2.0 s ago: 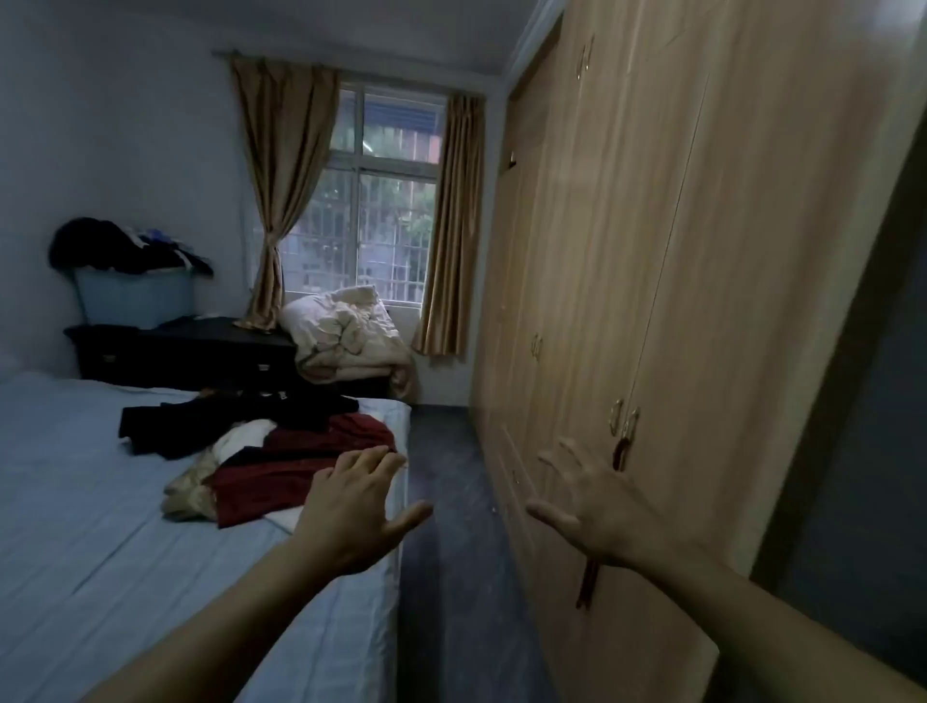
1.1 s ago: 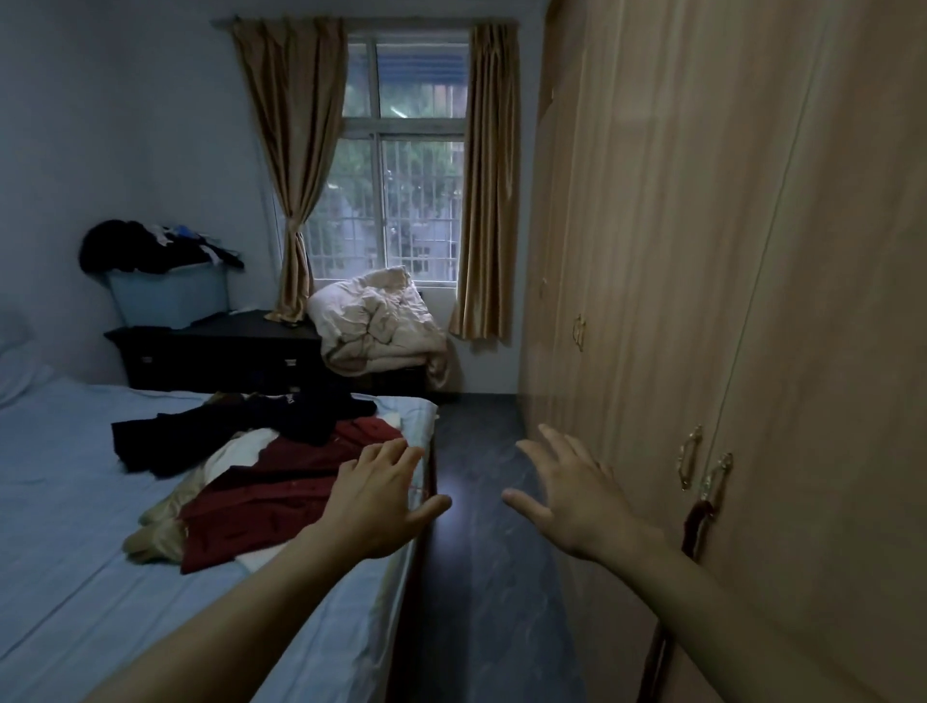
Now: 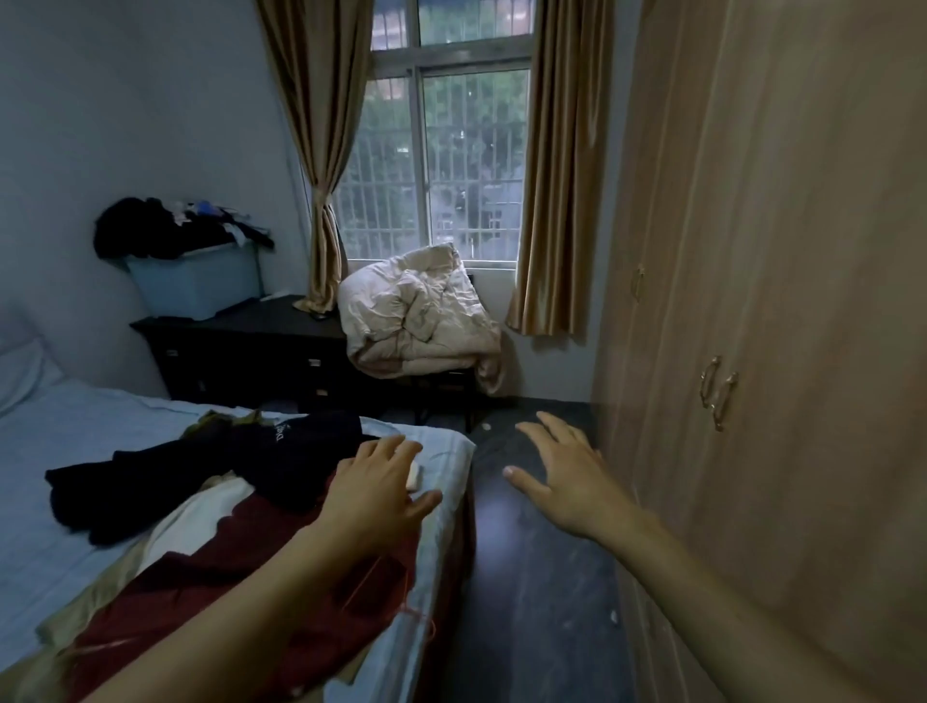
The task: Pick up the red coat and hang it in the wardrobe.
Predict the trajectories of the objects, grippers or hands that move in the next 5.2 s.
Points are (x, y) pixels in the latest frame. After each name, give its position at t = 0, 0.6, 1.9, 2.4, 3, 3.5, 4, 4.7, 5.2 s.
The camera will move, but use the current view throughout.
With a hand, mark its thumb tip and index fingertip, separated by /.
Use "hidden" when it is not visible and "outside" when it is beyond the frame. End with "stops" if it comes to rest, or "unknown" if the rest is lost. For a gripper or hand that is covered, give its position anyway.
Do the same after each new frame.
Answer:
red coat on a hanger: (239, 580) (239, 580) (239, 580) (239, 580) (239, 580) (293, 609) (292, 606) (268, 528) (247, 458)
left hand: (443, 488)/(421, 437) (453, 375)/(439, 355) (346, 448)/(313, 445) (338, 508)/(307, 511) (360, 609)/(339, 606) (362, 640)/(353, 638) (352, 616)/(350, 620) (270, 456)/(263, 457) (223, 334)/(214, 331)
right hand: (505, 467)/(522, 418) (490, 365)/(492, 338) (367, 407)/(345, 400) (369, 467)/(352, 458) (403, 540)/(385, 535) (434, 564)/(410, 566) (414, 559)/(403, 558) (339, 418)/(335, 413) (303, 298)/(303, 295)

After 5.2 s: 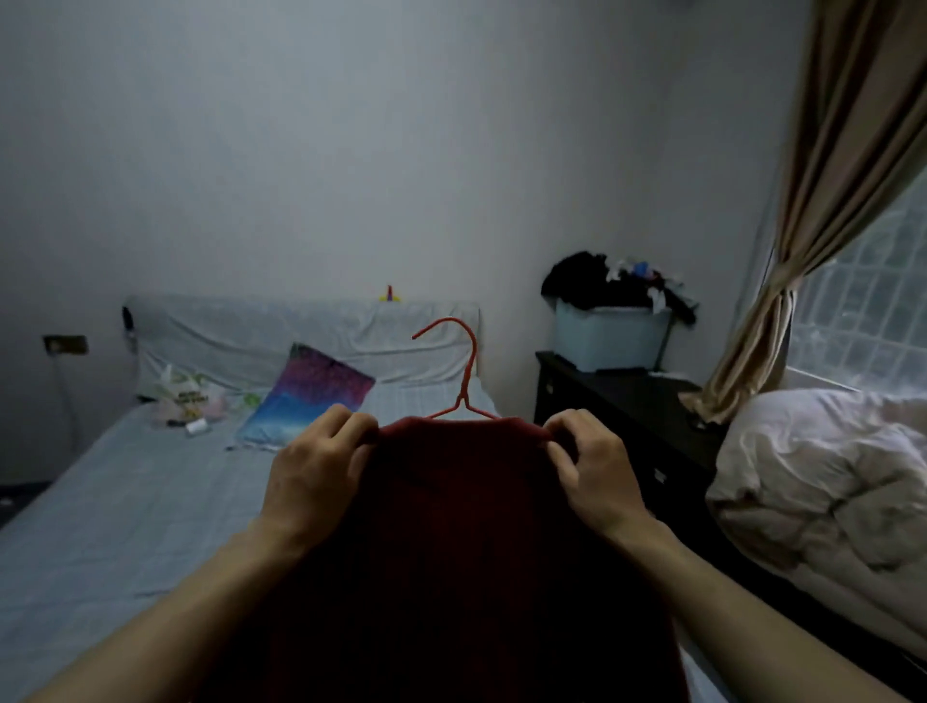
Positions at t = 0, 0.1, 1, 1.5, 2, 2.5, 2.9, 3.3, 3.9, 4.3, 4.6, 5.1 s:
red coat on a hanger: (456, 565) (462, 536) (624, 547) outside outside outside outside outside outside outside outside outside
left hand: (373, 450)/(369, 440) (374, 420)/(367, 409) (618, 410)/(630, 400) outside outside outside outside outside outside outside outside outside
right hand: (544, 442)/(545, 438) (551, 410)/(552, 403) (822, 438)/(800, 418) outside outside outside outside outside outside outside unknown

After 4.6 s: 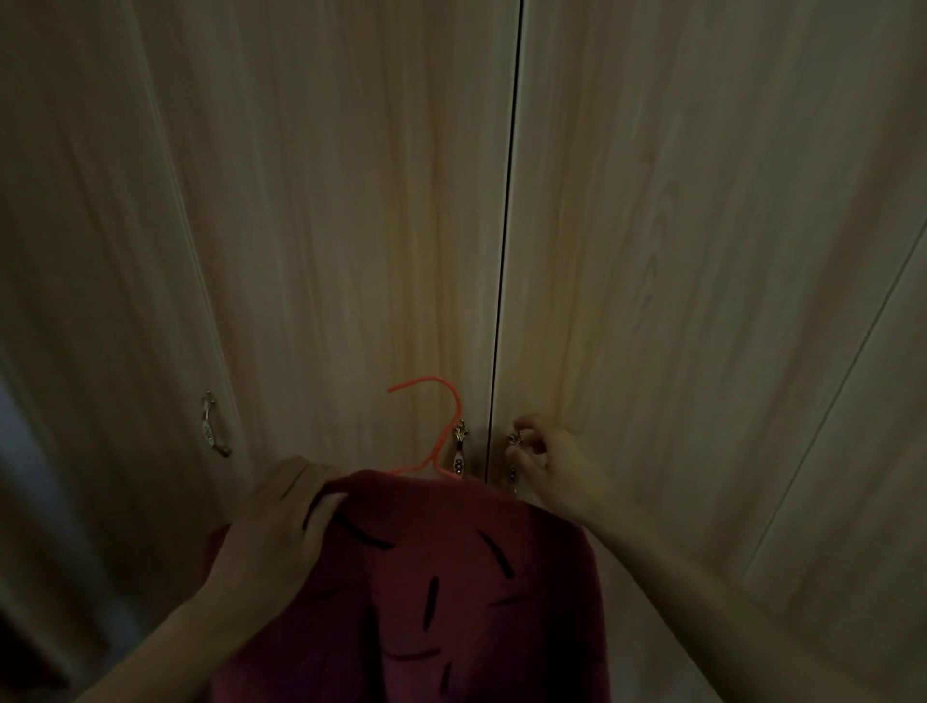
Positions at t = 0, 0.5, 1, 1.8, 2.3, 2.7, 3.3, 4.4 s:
red coat on a hanger: (420, 594) (410, 613) (368, 682) outside outside outside outside outside
wooden wardrobe door: (674, 304) (676, 301) (707, 337) (810, 417) outside outside outside outside
wooden wardrobe door: (348, 275) (348, 275) (348, 275) (348, 275) (348, 275) (348, 275) (348, 275) (316, 239)
left hand: (343, 480)/(335, 480) (338, 511)/(326, 509) (293, 551)/(289, 541) outside/(353, 692) outside outside outside/(710, 700) (514, 441)/(504, 437)
right hand: (509, 445)/(512, 421) (484, 465)/(491, 438) (487, 496)/(480, 434) outside/(593, 659) outside outside outside (759, 622)/(776, 600)

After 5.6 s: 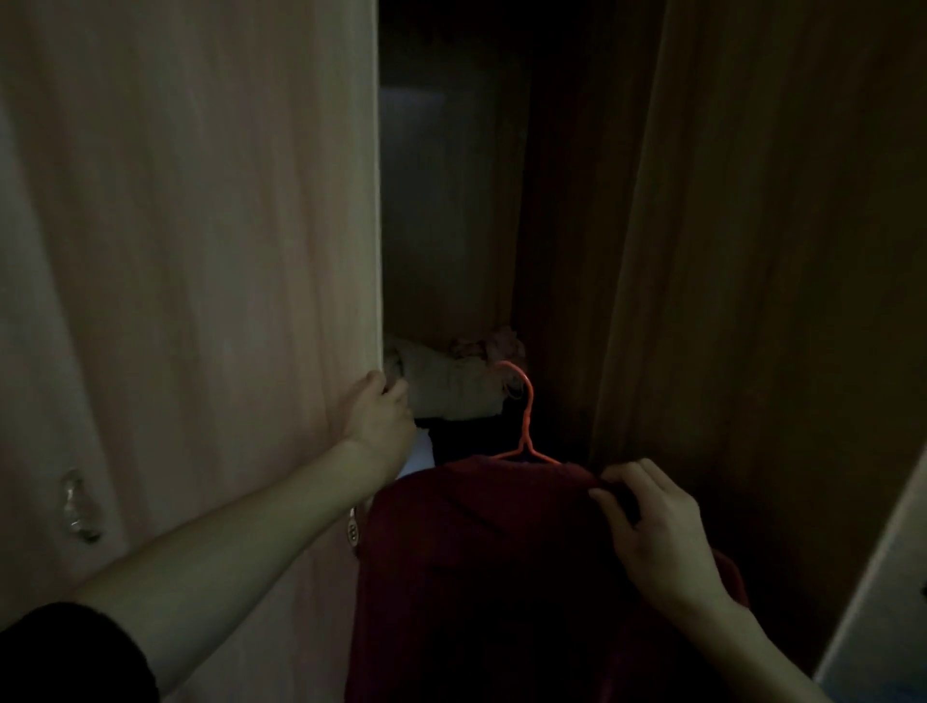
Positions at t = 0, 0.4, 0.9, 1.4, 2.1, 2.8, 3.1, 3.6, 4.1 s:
red coat on a hanger: (514, 594) (523, 685) outside outside outside outside outside outside outside
wooden wardrobe door: (232, 312) (208, 321) (76, 334) outside outside outside stops
left hand: (395, 439)/(386, 426) (358, 494)/(351, 455) (198, 609)/(214, 551) outside outside (270, 680)/(273, 666) (284, 681)/(254, 657) outside outside
right hand: (593, 494)/(596, 482) (581, 514)/(585, 500) (486, 539)/(491, 526) (313, 583)/(319, 568) (224, 628)/(226, 624) (302, 626)/(301, 627) (260, 702)/(229, 693) (241, 685)/(217, 676) (297, 537)/(271, 505)

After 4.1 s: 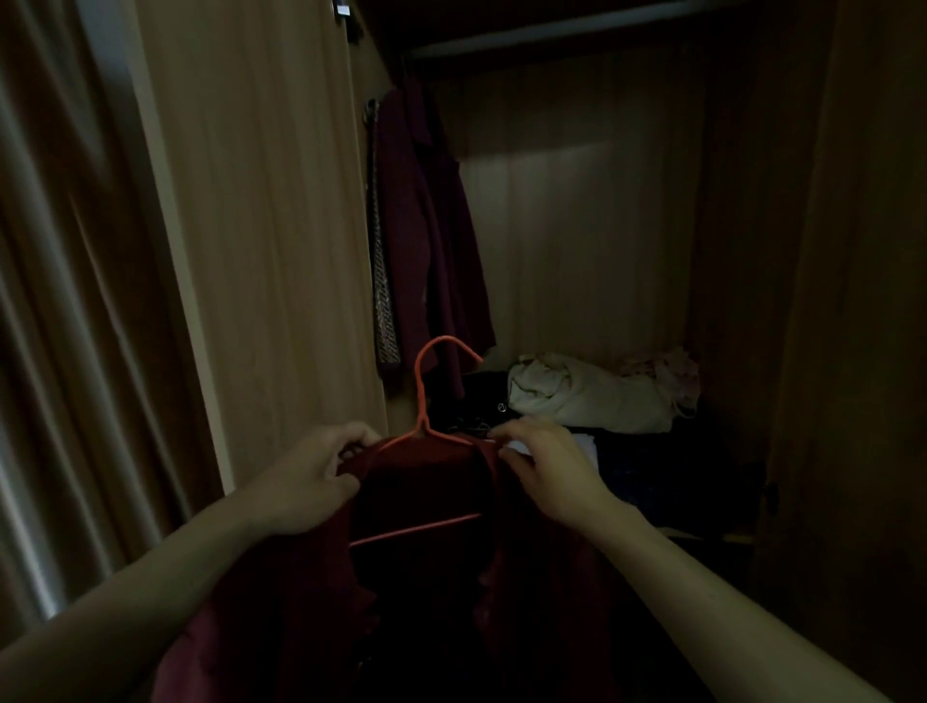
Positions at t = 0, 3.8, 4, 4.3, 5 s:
red coat on a hanger: (420, 580) (477, 144) (473, 152) (461, 182) (431, 252)
left hand: (343, 485)/(384, 470) (412, 79)/(420, 79) (421, 91)/(426, 88) unknown
right hand: (502, 449)/(488, 429) (461, 99)/(460, 88) (456, 118)/(457, 107) unknown

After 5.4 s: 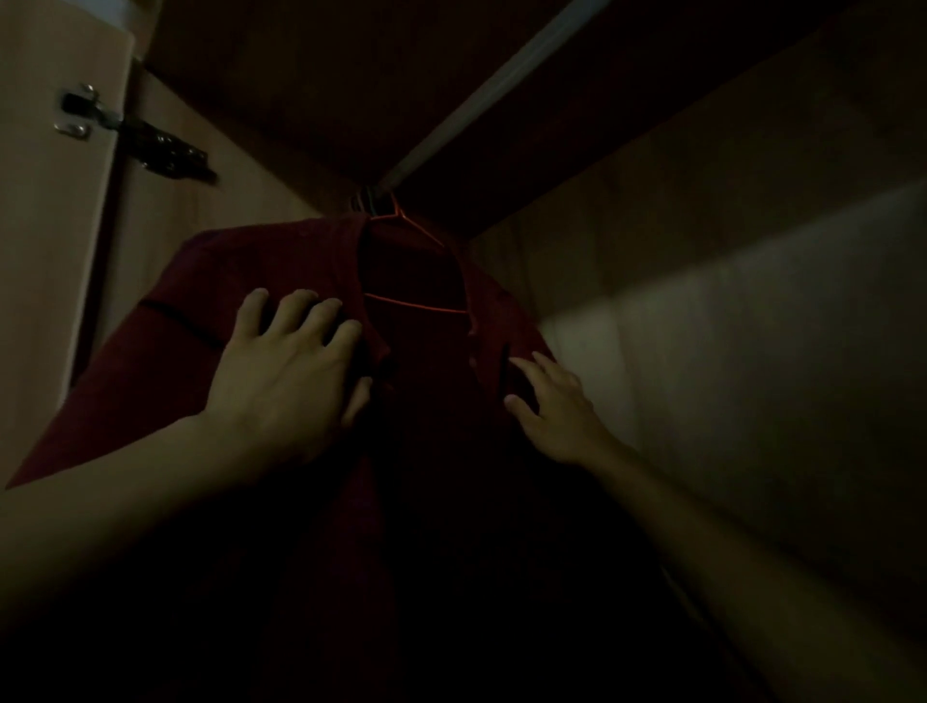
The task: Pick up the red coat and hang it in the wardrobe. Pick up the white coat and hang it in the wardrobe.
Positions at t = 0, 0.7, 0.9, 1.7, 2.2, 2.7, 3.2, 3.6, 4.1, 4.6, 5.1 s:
left hand: (369, 382)/(336, 344) (362, 565)/(355, 486) outside/(338, 631) unknown
right hand: (507, 393)/(514, 355) (564, 573)/(585, 466) outside/(653, 637) unknown

